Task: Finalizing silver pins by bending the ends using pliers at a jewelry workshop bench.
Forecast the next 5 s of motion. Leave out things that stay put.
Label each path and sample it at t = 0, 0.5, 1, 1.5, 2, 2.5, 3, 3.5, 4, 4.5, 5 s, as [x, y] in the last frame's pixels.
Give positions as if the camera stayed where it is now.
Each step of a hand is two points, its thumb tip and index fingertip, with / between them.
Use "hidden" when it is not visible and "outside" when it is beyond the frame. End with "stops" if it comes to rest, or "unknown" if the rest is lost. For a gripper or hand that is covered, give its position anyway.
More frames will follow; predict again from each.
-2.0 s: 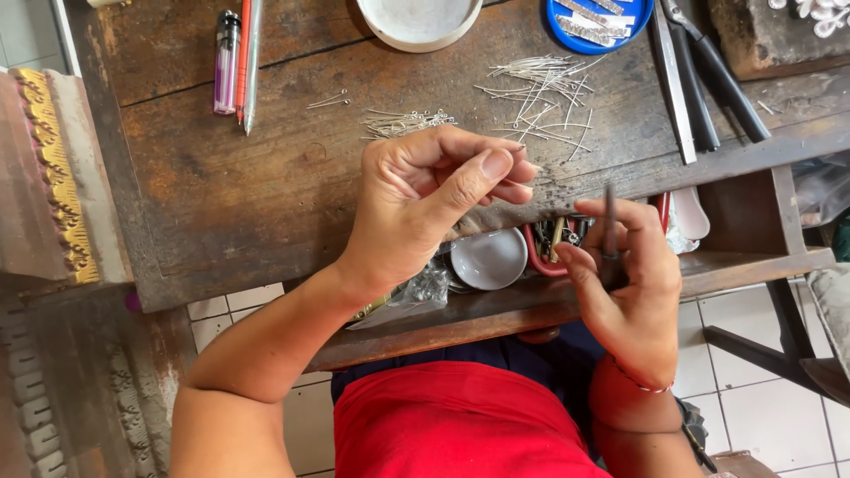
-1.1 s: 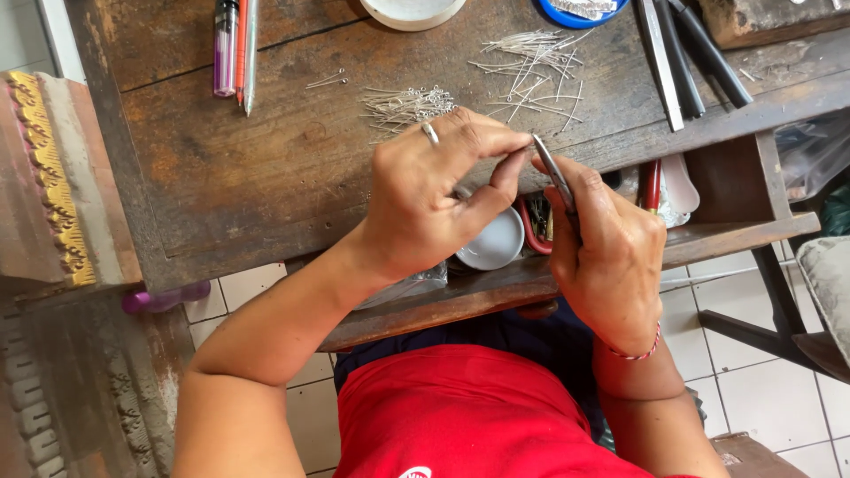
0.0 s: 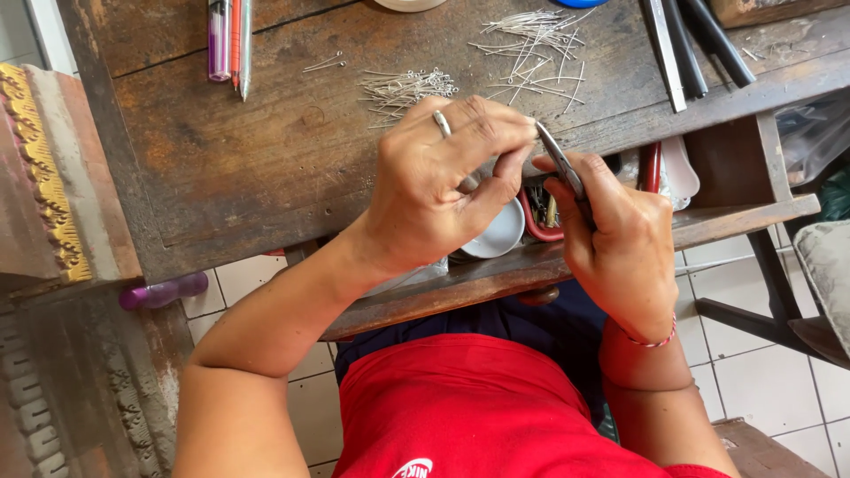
small dark pliers: [567, 171] [618, 183] [596, 197] [578, 203] [583, 206] [581, 200] [579, 208] [573, 214] [589, 181] [560, 171] [556, 174]
thin silver pin: [519, 135] [513, 144] [527, 161] [544, 176] [546, 175] [547, 164] [547, 175] [537, 187] [516, 134] [514, 142] [517, 144]
left hand: [524, 143]/[532, 142] [530, 142]/[531, 149] [540, 159]/[543, 165] [547, 185]/[548, 189] [550, 186]/[543, 194] [537, 171]/[547, 173] [544, 181]/[543, 190] [534, 186]/[534, 202] [508, 141]/[514, 138] [514, 151]/[516, 149] [517, 154]/[516, 158]
right hand: [558, 181]/[544, 162] [597, 177]/[581, 166] [599, 187]/[591, 154] [562, 185]/[560, 164] [561, 195]/[552, 187] [557, 204]/[536, 186] [548, 214]/[530, 193] [546, 215]/[539, 238] [589, 166]/[571, 136] [596, 169]/[572, 105] [579, 160]/[564, 115]

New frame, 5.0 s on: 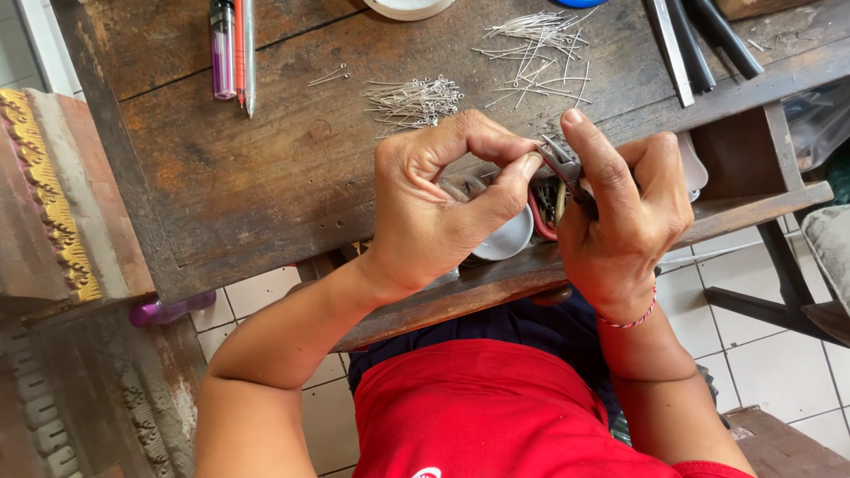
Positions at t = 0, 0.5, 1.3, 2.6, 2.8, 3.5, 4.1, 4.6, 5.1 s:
small dark pliers: [570, 175] [590, 170] [572, 176] [649, 78] [606, 99] [569, 165] [595, 174] stops
thin silver pin: [531, 149] [536, 142] [517, 165] hidden hidden hidden hidden hidden hidden
thin silver pin: hidden hidden hidden [585, 51] [569, 60] [518, 146] [546, 166] [530, 164] [530, 165]
left hand: [533, 159]/[533, 164] [531, 151]/[533, 148] [537, 157]/[540, 159] [504, 92]/[482, 84] [514, 98]/[494, 86] [518, 146]/[516, 149] [542, 180]/[541, 181] [534, 174]/[533, 174] [531, 174]/[532, 176]
right hand: [592, 161]/[576, 117] [567, 158]/[570, 115] [557, 177]/[552, 156] [629, 82]/[610, 84] [589, 99]/[573, 99] [549, 182]/[531, 160] [568, 177]/[569, 139] [584, 158]/[573, 129] [587, 163]/[576, 139]

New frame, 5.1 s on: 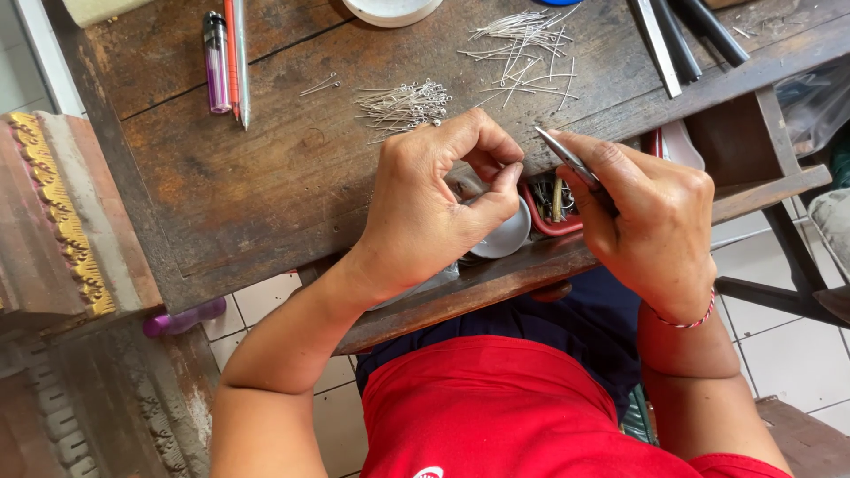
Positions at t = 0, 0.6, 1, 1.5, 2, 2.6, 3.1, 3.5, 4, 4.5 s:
small dark pliers: [576, 166] [569, 176] [560, 179] [571, 178] [575, 179] [609, 169] [586, 173] [573, 177] [629, 171] [604, 166]
thin silver pin: [510, 165] [510, 155] [511, 155] [520, 154] [524, 155] [540, 167] [545, 144] [522, 151] [522, 155] [532, 162]
left hand: [512, 173]/[512, 176] [509, 166]/[510, 164] [511, 163]/[512, 161] [521, 159]/[514, 171] [525, 158]/[516, 171] [536, 174]/[538, 161] [543, 173]/[537, 147] [523, 156]/[503, 174] [523, 153]/[503, 174] [527, 160]/[523, 179]
right hand: [570, 160]/[558, 136] [562, 166]/[547, 140] [555, 172]/[539, 147] [568, 173]/[552, 153] [567, 173]/[554, 154] [590, 164]/[577, 145] [572, 173]/[556, 154] [566, 170]/[554, 151] [610, 162]/[593, 138] [581, 160]/[571, 131]

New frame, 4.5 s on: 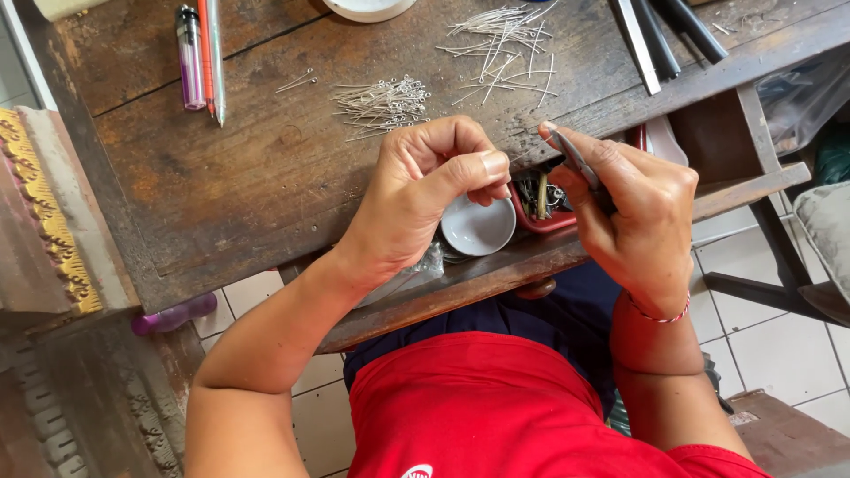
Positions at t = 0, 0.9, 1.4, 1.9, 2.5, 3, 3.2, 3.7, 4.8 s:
small dark pliers: [582, 166] [567, 178] [575, 179] [576, 172] [554, 172] [572, 178] [559, 190] [560, 192] [561, 197]
thin silver pin: [506, 162] [533, 158] [498, 163] [515, 184] [501, 165] [510, 155] [525, 152] [522, 155] [497, 173]
left hand: [501, 161]/[497, 179] [516, 174]/[518, 146] [496, 153]/[491, 156] [515, 187]/[515, 187] [520, 160]/[520, 155] [515, 158]/[513, 159] [516, 164]/[520, 161] [511, 172]/[513, 167] [515, 179]/[517, 178]
right hand: [559, 160]/[548, 131] [535, 184]/[521, 183] [562, 184]/[536, 157] [560, 165]/[548, 134] [541, 178]/[527, 160] [562, 187]/[530, 154] [549, 196]/[514, 173] [543, 194]/[531, 196] [531, 213]/[518, 207]

